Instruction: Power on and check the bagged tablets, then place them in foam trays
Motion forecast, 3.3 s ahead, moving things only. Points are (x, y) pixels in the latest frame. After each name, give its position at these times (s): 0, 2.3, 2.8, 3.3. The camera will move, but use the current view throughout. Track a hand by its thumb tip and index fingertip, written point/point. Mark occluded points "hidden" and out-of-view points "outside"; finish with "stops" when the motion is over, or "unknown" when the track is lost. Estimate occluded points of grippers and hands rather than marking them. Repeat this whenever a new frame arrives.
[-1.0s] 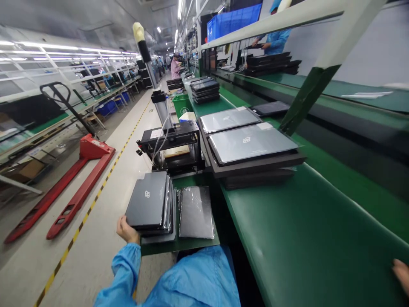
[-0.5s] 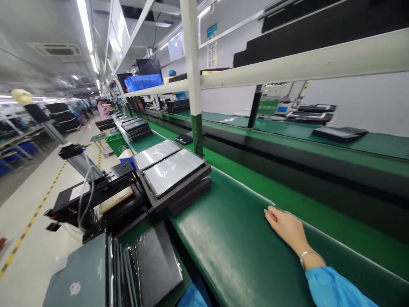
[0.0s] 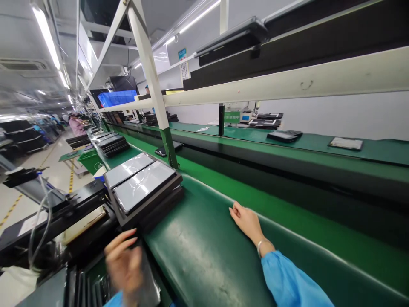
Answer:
bagged gray tablet bundle: (164, 151) (200, 154) (233, 223) outside
left hand: (135, 245)/(132, 239) (207, 155)/(207, 157) (238, 246)/(231, 240) outside
right hand: (231, 209)/(237, 215) (236, 197)/(239, 203) (265, 220)/(257, 232) outside/(302, 306)

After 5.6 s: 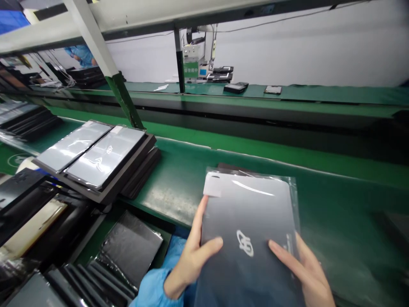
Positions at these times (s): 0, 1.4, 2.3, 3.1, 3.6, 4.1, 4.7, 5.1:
bagged gray tablet bundle: (248, 243) (201, 191) (89, 157) hidden hidden (106, 144) stops
left hand: (218, 237)/(201, 196) (175, 200)/(168, 186) (46, 172)/(59, 175) (236, 156)/(239, 156) (174, 119)/(175, 113) (113, 123)/(117, 123) (107, 132)/(110, 134) (109, 132)/(112, 133)
right hand: (269, 236)/(265, 223) (205, 186)/(222, 167) (112, 177)/(103, 164) (231, 159)/(230, 156) (236, 162)/(231, 156) (202, 155)/(195, 153) (127, 125)/(128, 126) (123, 126)/(123, 128)

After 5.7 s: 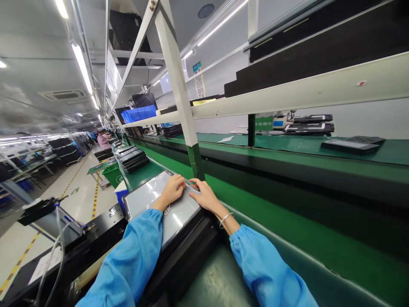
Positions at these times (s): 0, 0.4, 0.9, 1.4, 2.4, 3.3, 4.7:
left hand: (179, 188)/(182, 189) (179, 186)/(183, 184) (170, 185)/(176, 180) (173, 174)/(171, 174) (165, 176)/(171, 178) (173, 174)/(173, 178) (172, 177)/(172, 179)
right hand: (189, 195)/(188, 182) (190, 192)/(193, 186) (194, 193)/(191, 183) (178, 202)/(174, 199) (179, 198)/(178, 196) (181, 201)/(178, 200) (190, 199)/(181, 199)

